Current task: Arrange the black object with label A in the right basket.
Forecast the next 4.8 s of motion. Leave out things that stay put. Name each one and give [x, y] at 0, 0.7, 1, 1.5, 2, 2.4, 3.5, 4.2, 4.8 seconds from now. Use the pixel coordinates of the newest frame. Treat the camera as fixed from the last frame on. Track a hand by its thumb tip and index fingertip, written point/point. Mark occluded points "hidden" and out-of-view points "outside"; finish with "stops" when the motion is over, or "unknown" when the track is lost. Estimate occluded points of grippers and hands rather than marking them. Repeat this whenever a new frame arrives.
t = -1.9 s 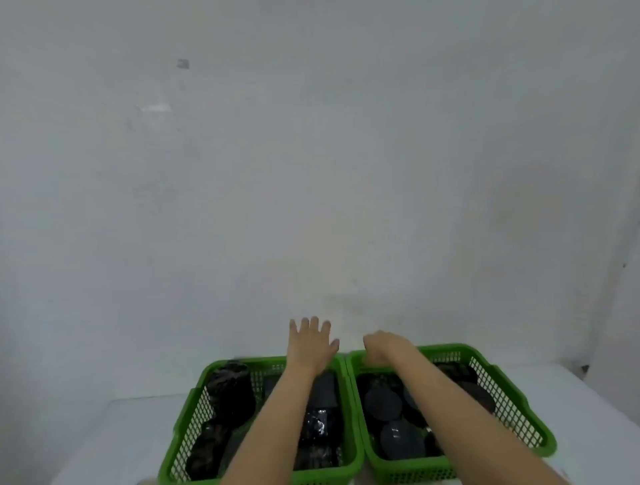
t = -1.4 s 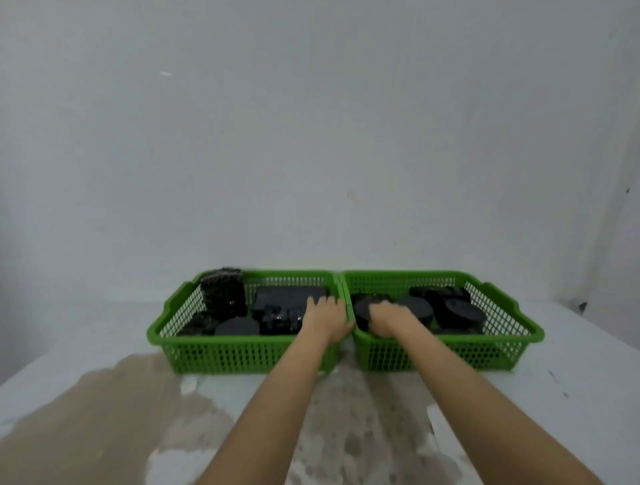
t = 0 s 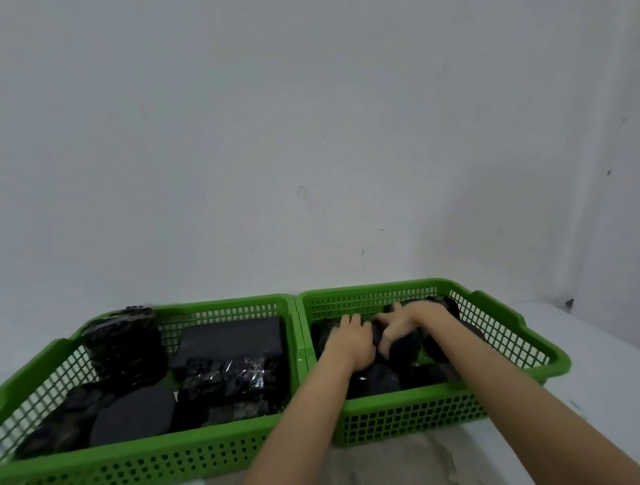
round black puck labeled A: [400, 343] [379, 301] [383, 317] [392, 338] [405, 351] stops
round black puck labeled A: [330, 345] [330, 345] [330, 345] [330, 345] [355, 340] [354, 313] [351, 347] [355, 348] [355, 351]
left hand: [369, 338]/[361, 325] [381, 295]/[357, 284] [396, 327]/[371, 305] [362, 324]/[337, 320] [373, 353]/[332, 319] [340, 282]/[327, 286] [324, 274]/[345, 315] [340, 276]/[351, 319] [342, 280]/[361, 333]
right hand: [378, 352]/[372, 315] [386, 278]/[372, 295] [381, 277]/[374, 301] [387, 314]/[405, 326] [379, 347]/[399, 323] [391, 270]/[390, 287] [352, 339]/[368, 347] [356, 314]/[374, 343] [349, 324]/[350, 326]

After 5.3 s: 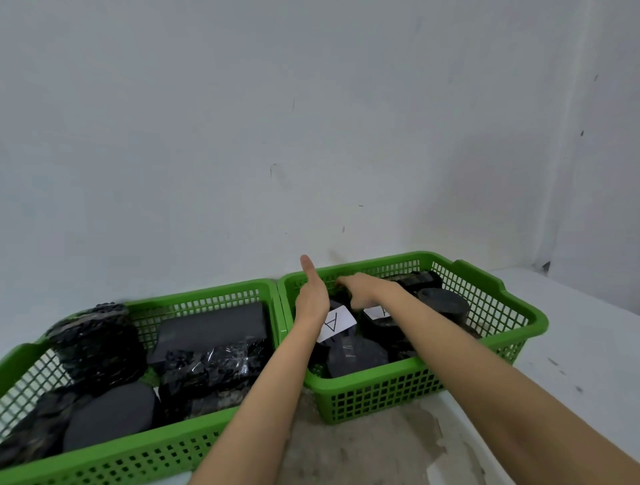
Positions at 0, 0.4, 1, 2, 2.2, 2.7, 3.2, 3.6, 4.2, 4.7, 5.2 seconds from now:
small black block labeled A: [340, 297] [344, 296] [347, 267] [328, 296] [328, 301] [319, 302] stops
black wrapped block labeled A: [413, 282] [413, 282] [413, 282] [413, 282] [413, 282] [404, 283] [396, 255] [406, 244] [361, 255] [367, 258] [386, 266]
left hand: [306, 252]/[337, 281] [317, 258]/[334, 298] [331, 265]/[333, 287] [331, 294]/[309, 304] [331, 298]/[317, 311] [331, 293]/[312, 297] [333, 272]/[318, 269] [354, 282]/[340, 258] [335, 255]/[334, 273] [352, 265]/[337, 263] [366, 279]/[350, 271]
right hand: [353, 302]/[339, 282] [348, 309]/[349, 299] [345, 277]/[339, 257] [339, 282]/[360, 293] [338, 293]/[366, 297] [363, 294]/[374, 281] [399, 241]/[390, 235] [446, 225]/[427, 222] [387, 234]/[388, 255] [392, 229]/[400, 260] [403, 239]/[414, 250]

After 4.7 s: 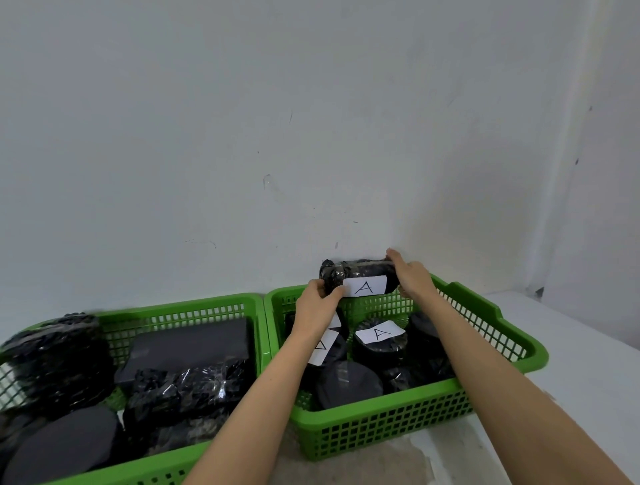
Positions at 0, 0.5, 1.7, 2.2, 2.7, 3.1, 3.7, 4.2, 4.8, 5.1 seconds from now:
black wrapped block labeled A: [360, 278] [379, 287] [377, 307] stops
round black puck labeled A: [426, 331] [426, 331] [426, 331] [434, 327] [425, 285] [391, 299] [431, 301] [430, 329] [428, 331] [424, 332]
left hand: [343, 284]/[329, 281] [358, 299]/[342, 289] [368, 324]/[356, 313] [366, 320]/[355, 308] [389, 331]/[367, 307] [391, 317]/[364, 276] [374, 308]/[366, 290] [384, 357]/[386, 342] stops
right hand: [387, 247]/[393, 280] [397, 258]/[408, 270] [381, 303]/[407, 304] [430, 345]/[415, 310] [412, 290]/[428, 265] [393, 276]/[376, 295] [429, 275]/[439, 281] [404, 300]/[416, 307] [415, 328]/[419, 307] [411, 332]/[416, 310]

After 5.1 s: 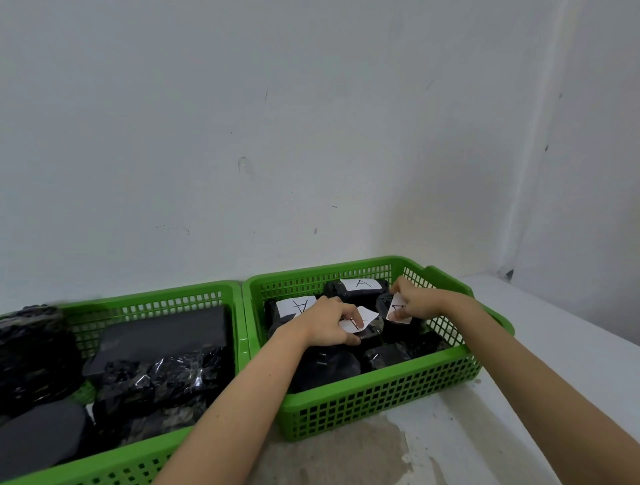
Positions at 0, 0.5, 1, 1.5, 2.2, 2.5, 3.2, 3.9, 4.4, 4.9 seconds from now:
long black wrapped package labeled A: [404, 351] [404, 351] [404, 351] [404, 351] [409, 317] [392, 280] [403, 318] [433, 328] [425, 350] [417, 350]
left hand: [359, 338]/[362, 323] [358, 337]/[361, 322] [358, 337]/[361, 322] [357, 319]/[357, 307] [364, 307]/[358, 319] [369, 279]/[378, 287] [334, 251]/[348, 283] [372, 348]/[341, 335] [357, 333]/[343, 306] [342, 374]/[339, 334]
right hand: [389, 315]/[394, 293] [383, 320]/[396, 299] [397, 308]/[393, 308] [396, 285]/[395, 283] [400, 323]/[379, 309] [418, 279]/[383, 256] [421, 303]/[430, 303] [448, 315]/[449, 303] [441, 342]/[454, 346] [363, 284]/[373, 291]

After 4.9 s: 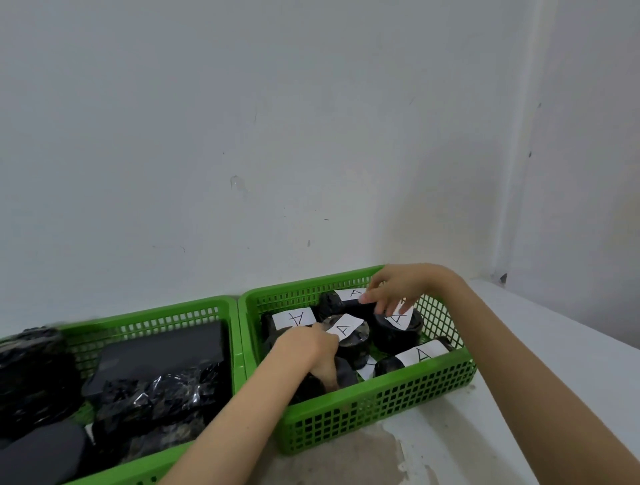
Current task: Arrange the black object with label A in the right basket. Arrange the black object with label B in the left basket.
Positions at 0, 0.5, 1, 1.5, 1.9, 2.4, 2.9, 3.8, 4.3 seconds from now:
round black puck labeled A: [326, 377] [329, 291] [339, 308] [336, 368] [334, 373] stops
large flat black package labeled B: [159, 351] [159, 351] [159, 351] [159, 351] [159, 351] [171, 349] [165, 344] [142, 319] [100, 281]
left hand: [337, 384]/[333, 345] [325, 292]/[317, 256] [298, 259]/[315, 291] [310, 280]/[321, 335] [248, 264]/[253, 284] [105, 324]/[101, 336] [95, 316]/[86, 359] [128, 309]/[102, 295] [48, 284]/[58, 287]
right hand: [355, 295]/[366, 301] [362, 258]/[348, 290] [345, 282]/[332, 295] [334, 353]/[341, 346] [315, 341]/[337, 336] [176, 322]/[201, 312] [164, 302]/[206, 288] [157, 285]/[191, 300] [199, 247]/[191, 252]

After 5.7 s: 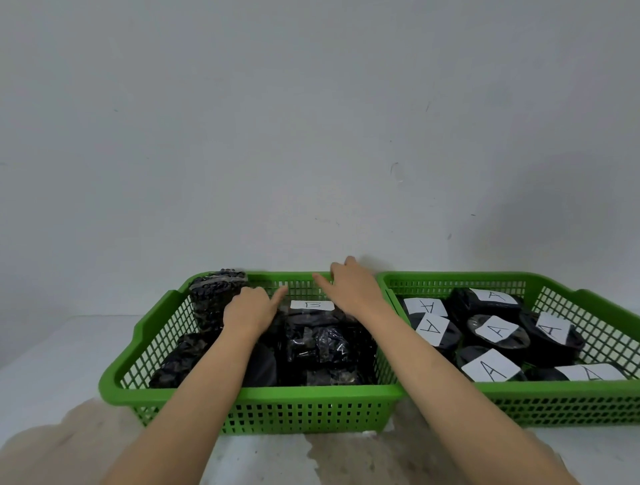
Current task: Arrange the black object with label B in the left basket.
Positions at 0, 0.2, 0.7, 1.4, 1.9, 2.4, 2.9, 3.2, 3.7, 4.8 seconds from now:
large flat black package labeled B: [312, 311] [296, 318] stops
shiny black wrapped package labeled B: [325, 344] [325, 344] [326, 345] [306, 284] [310, 288] [309, 330] [303, 346] stops
bumpy black wrapped bundle labeled B: [217, 297] [217, 297] [217, 297] [217, 297] [217, 297] [217, 297] [217, 297] [223, 304] [224, 243] [219, 304]
left hand: [286, 285]/[257, 303] [292, 274]/[264, 315] [309, 341]/[299, 337] [254, 251]/[268, 281] [284, 265]/[260, 290] [295, 301]/[271, 320] [277, 260]/[261, 264] [241, 294]/[216, 266] [184, 239]/[190, 257] [198, 260]/[181, 257]
right hand: [312, 269]/[331, 283] [295, 294]/[331, 309] [355, 357]/[345, 321] [327, 261]/[314, 263] [353, 239]/[340, 265] [341, 354]/[342, 315] [302, 315]/[317, 296] [256, 290]/[273, 284] [246, 230]/[238, 251] [220, 265]/[241, 268]

